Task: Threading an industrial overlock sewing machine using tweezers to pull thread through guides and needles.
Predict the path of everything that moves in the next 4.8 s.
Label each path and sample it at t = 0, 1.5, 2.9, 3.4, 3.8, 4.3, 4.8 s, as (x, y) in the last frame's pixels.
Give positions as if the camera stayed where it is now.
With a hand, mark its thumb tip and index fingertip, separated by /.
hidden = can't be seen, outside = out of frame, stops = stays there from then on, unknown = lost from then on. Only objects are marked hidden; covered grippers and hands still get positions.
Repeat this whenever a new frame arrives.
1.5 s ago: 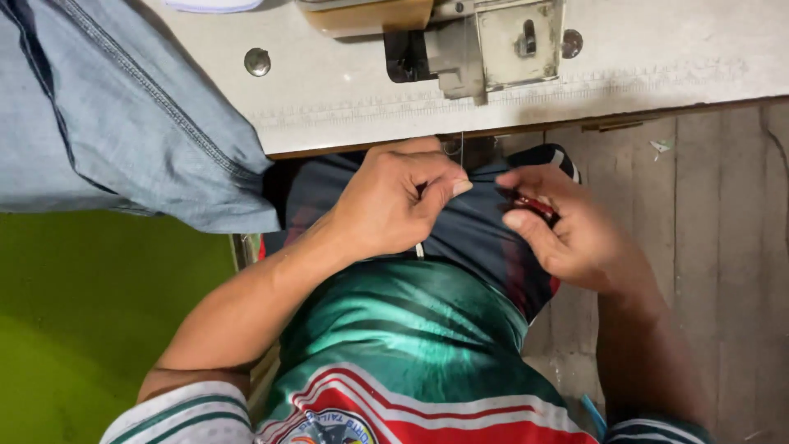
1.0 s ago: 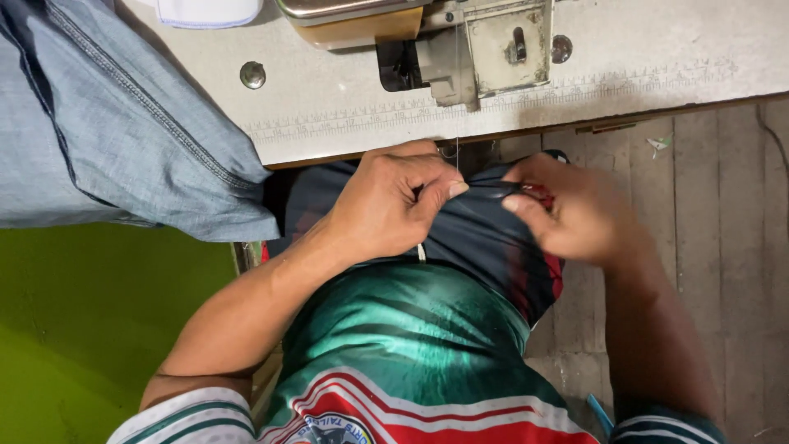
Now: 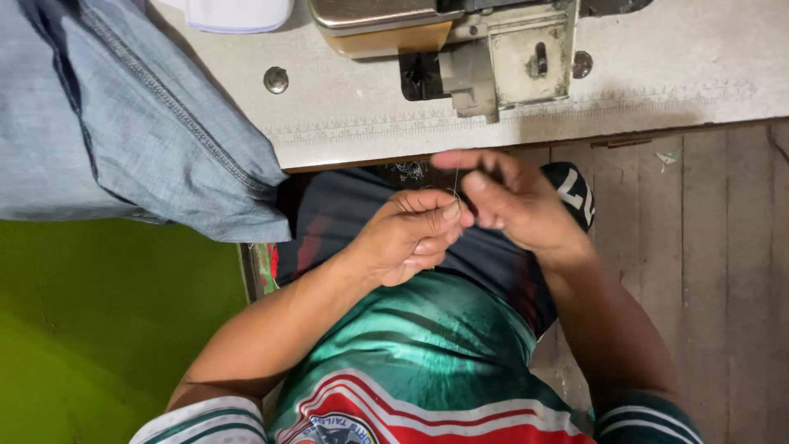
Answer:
red thread snips: (496, 175) (543, 216) (533, 196) (528, 198) (517, 211) (567, 224) (574, 215)
white sewing thread: (456, 191) (500, 171) (479, 188) (473, 186) (477, 187) (485, 192) (489, 192)
left hand: (456, 211)/(461, 219) (484, 180)/(495, 177) (467, 196)/(474, 212) (467, 200)/(468, 219) (469, 214)/(461, 231) (435, 155)/(435, 177) (466, 153)/(462, 161)
right hand: (467, 179)/(445, 160) (495, 195)/(492, 199) (486, 188)/(479, 203) (487, 197)/(472, 188) (474, 202)/(473, 201) (526, 228)/(525, 241) (515, 225)/(514, 233)

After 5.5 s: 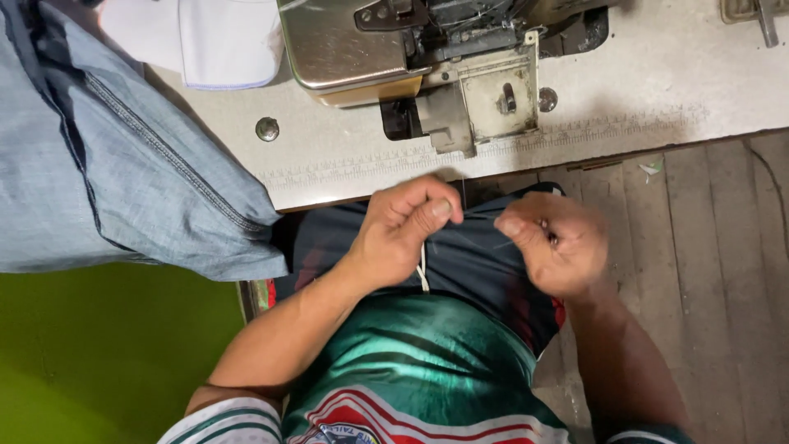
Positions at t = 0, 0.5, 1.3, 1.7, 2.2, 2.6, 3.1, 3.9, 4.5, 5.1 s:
red thread snips: (549, 233) (545, 283) (667, 100) (682, 27) stops
metal tweezers: (767, 22) (767, 22) (767, 22) outside (613, 24) (472, 62) (497, 34) (500, 36) (531, 32) (487, 32)
white sewing thread: (469, 212) (490, 244) (416, 210) (349, 179) (382, 146) (233, 222) (236, 227) (212, 215) (208, 204) (226, 232)
left hand: (452, 205)/(464, 218) (462, 264)/(488, 224) (396, 294)/(425, 289) (334, 270)/(355, 279) (339, 271)/(358, 281) (244, 184)/(259, 176) (250, 174)/(263, 178) (198, 160)/(235, 177) (191, 152)/(232, 167) (210, 181)/(245, 199)
right hand: (502, 215)/(495, 225) (499, 273)/(496, 272) (643, 126)/(644, 73) (761, 12)/(768, 7) (672, 105)/(667, 77) (496, 81)/(494, 81) (530, 59)/(510, 67) (543, 48)/(526, 63) (584, 34)/(568, 84) (522, 37)/(530, 69)

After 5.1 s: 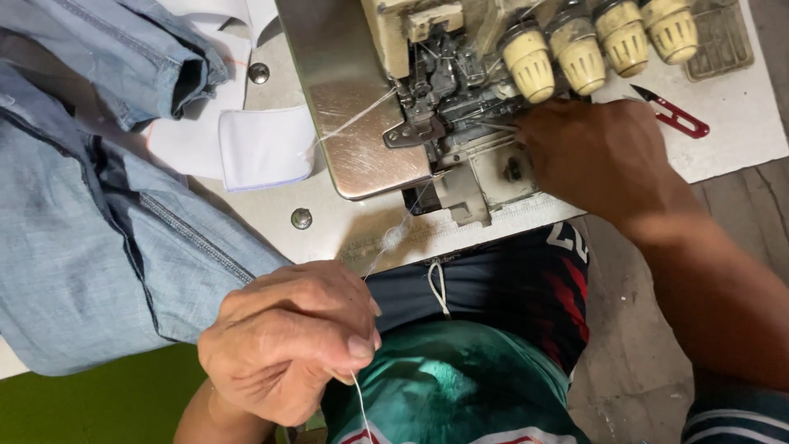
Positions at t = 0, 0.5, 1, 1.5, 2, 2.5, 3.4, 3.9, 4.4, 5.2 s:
metal tweezers: (503, 127) (512, 124) (546, 151) (577, 175) (591, 210) (498, 192) (472, 183) (514, 173) (557, 156) (541, 133)
white sewing thread: (359, 390) (356, 381) (346, 387) (437, 256) (411, 252) (424, 271) (419, 269) (423, 279) (412, 291) (397, 267)
left hand: (344, 351)/(361, 351) (336, 344)/(359, 342) (321, 353)/(351, 353) (392, 337)/(421, 352) (371, 300)/(369, 326) (395, 344)/(402, 355) (405, 361)/(412, 367) (410, 366)/(417, 373) (372, 390)/(397, 403) (356, 377)/(387, 381)
right hand: (530, 122)/(540, 144) (536, 134)/(535, 133) (538, 131)/(568, 161) (602, 192)/(580, 161) (574, 219)/(571, 188) (490, 184)/(476, 164) (467, 176)/(458, 161) (510, 165)/(492, 166) (523, 153)/(535, 143) (517, 133)/(517, 129)

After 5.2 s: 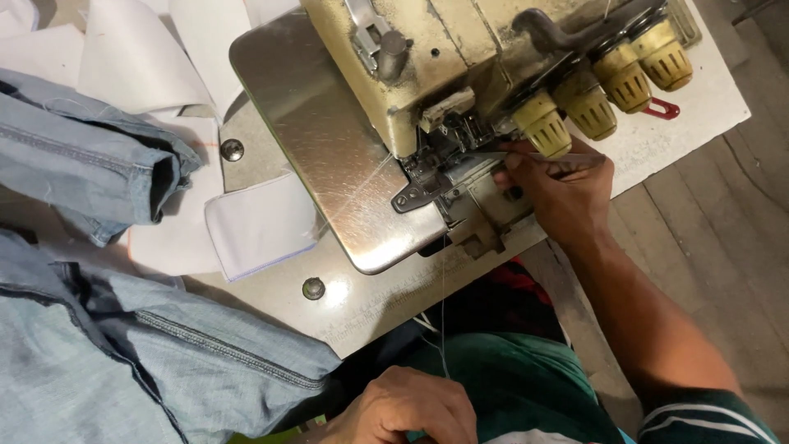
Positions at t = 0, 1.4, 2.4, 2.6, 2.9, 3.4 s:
metal tweezers: (542, 157) (544, 159) (564, 168) (561, 159) (541, 153) (535, 163)
white sewing thread: (443, 331) (445, 340) (432, 342) (439, 342) (443, 343) (450, 341)
left hand: outside outside outside outside outside (475, 441)/outside
right hand: (511, 153)/(508, 148) (521, 158)/(519, 153) (541, 163)/(541, 163) (530, 156)/(534, 148) (516, 150)/(510, 143) (518, 161)/(513, 164)

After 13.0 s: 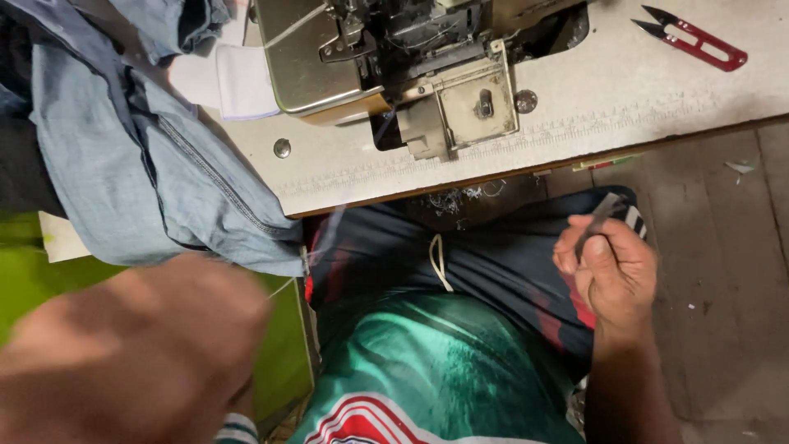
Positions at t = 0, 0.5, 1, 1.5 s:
metal tweezers: (599, 220) (554, 193) (499, 151) (481, 138)
white sewing thread: (311, 257) (375, 165) (410, 115) (418, 137)
left hand: (226, 430)/(157, 432) (398, 143)/(394, 158) (415, 117)/(432, 104) (420, 135)/(443, 117)
right hand: (593, 242)/(573, 222) (545, 220)/(540, 213) (508, 171)/(507, 164) (489, 157)/(490, 134)

